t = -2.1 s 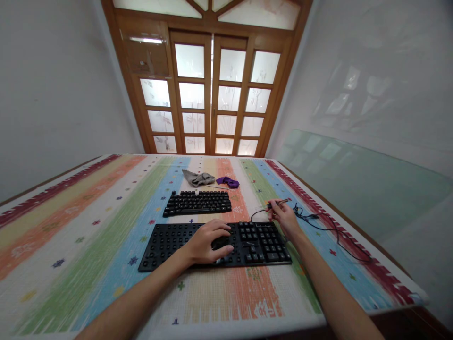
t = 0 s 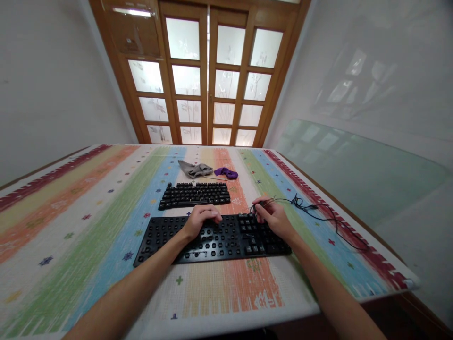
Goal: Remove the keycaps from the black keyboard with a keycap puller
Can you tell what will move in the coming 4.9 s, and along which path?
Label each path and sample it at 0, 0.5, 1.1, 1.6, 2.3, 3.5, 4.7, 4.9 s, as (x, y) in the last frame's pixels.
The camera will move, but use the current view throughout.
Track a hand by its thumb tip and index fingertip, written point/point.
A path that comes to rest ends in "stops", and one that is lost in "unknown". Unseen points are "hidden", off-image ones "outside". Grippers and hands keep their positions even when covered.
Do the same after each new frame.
keycap puller: (263, 203) (258, 204) (244, 204) (244, 192) (259, 195) (278, 188) stops
black keycap: hidden hidden hidden hidden (243, 203) (241, 197) (238, 188) (238, 188)
left hand: (216, 214)/(219, 221) (224, 217)/(221, 227) (227, 220)/(222, 231) (227, 220)/(222, 231) (237, 210)/(232, 212) (236, 200)/(243, 202) (235, 191)/(238, 191) (236, 192)/(238, 190)
right hand: (256, 205)/(254, 205) (249, 208)/(249, 209) (237, 210)/(239, 211) (236, 198)/(241, 205) (255, 196)/(252, 196) (275, 184)/(270, 186) (272, 185)/(267, 188) (271, 185)/(267, 188)

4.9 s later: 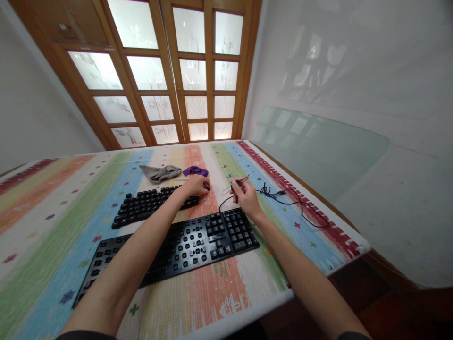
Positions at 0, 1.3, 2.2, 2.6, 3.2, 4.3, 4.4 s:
keycap puller: (239, 182) (236, 185) (235, 184) (226, 195) (222, 197) (219, 202) (219, 202)
left hand: (206, 192)/(209, 189) (202, 186)/(207, 183) (202, 185)/(207, 179) (205, 189)/(211, 187) (203, 215)/(213, 216) stops
right hand: (232, 181)/(232, 184) (230, 183)/(230, 185) (228, 185)/(228, 188) (219, 196)/(220, 199) (212, 205)/(216, 206) (212, 209)/(213, 211) (212, 208)/(214, 210)

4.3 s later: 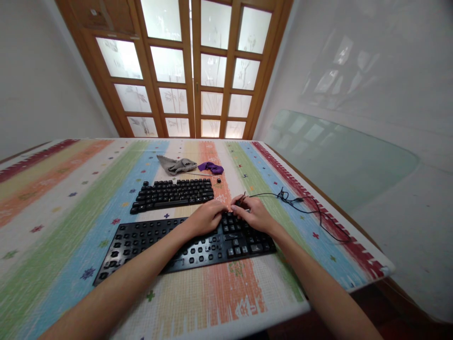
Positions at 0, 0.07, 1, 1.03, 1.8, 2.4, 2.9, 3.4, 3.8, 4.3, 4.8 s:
keycap puller: (239, 201) (238, 201) (237, 201) (237, 201) (236, 198) (241, 196) (241, 198) (242, 194) (246, 190) stops
black keycap: hidden hidden hidden hidden hidden (227, 208) (223, 206) (226, 204) (223, 185) (226, 180) (222, 180)
left hand: (219, 214)/(229, 215) (219, 214)/(229, 215) (220, 215)/(231, 215) (220, 215)/(230, 215) (220, 215)/(232, 214) (224, 213)/(232, 208) (227, 216)/(230, 204) (225, 209)/(229, 205) (224, 190)/(226, 186) (226, 183)/(225, 183) (225, 183)/(223, 183)
right hand: (231, 207)/(231, 209) (232, 206)/(232, 208) (229, 208)/(231, 209) (229, 209)/(230, 209) (228, 204)/(230, 206) (234, 199)/(234, 201) (234, 201)/(232, 202) (237, 197)/(235, 197) (242, 192)/(240, 194) stops

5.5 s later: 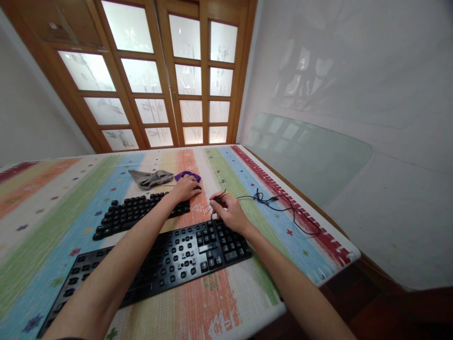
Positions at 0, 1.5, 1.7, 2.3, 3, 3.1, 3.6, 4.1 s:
right hand: (209, 202)/(210, 203) (211, 204)/(215, 207) (211, 204)/(215, 207) (210, 204)/(215, 208) (210, 205)/(215, 207) (210, 206)/(214, 208) (208, 210)/(213, 212) (206, 214)/(212, 214)

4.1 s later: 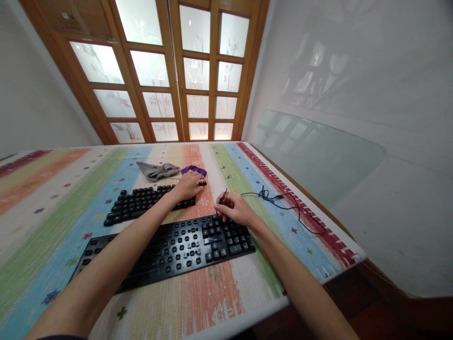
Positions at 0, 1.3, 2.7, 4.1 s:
keycap puller: (223, 199) (221, 200) (229, 192) (231, 190)
black keycap: hidden hidden (213, 201) (208, 182)
left hand: (201, 187)/(204, 182) (212, 210)/(217, 213) (214, 205)/(213, 204) (209, 184)/(207, 183)
right hand: (213, 207)/(218, 208) (213, 208)/(217, 208) (222, 193)/(223, 198) (223, 190)/(224, 194)

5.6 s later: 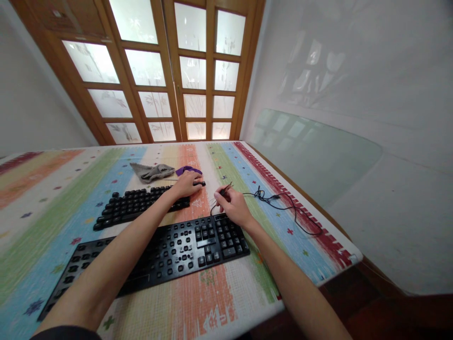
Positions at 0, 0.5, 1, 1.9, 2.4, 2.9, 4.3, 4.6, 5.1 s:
keycap puller: (223, 193) (212, 202) (207, 208) (206, 211) (206, 209) (206, 210) (198, 207) (200, 202) (208, 201)
left hand: (200, 185)/(202, 181) (189, 207)/(198, 197) (187, 223)/(201, 222) (188, 226)/(201, 226) (187, 225)/(202, 227) (187, 225)/(201, 227) (198, 230)/(202, 227) (198, 228)/(201, 228) (196, 226)/(201, 219)
right hand: (214, 194)/(216, 197) (202, 210)/(205, 211) (195, 219)/(200, 220) (195, 222)/(200, 226) (194, 217)/(199, 222) (193, 219)/(200, 222) (188, 218)/(196, 221) (192, 211)/(200, 218) (198, 209)/(200, 213)

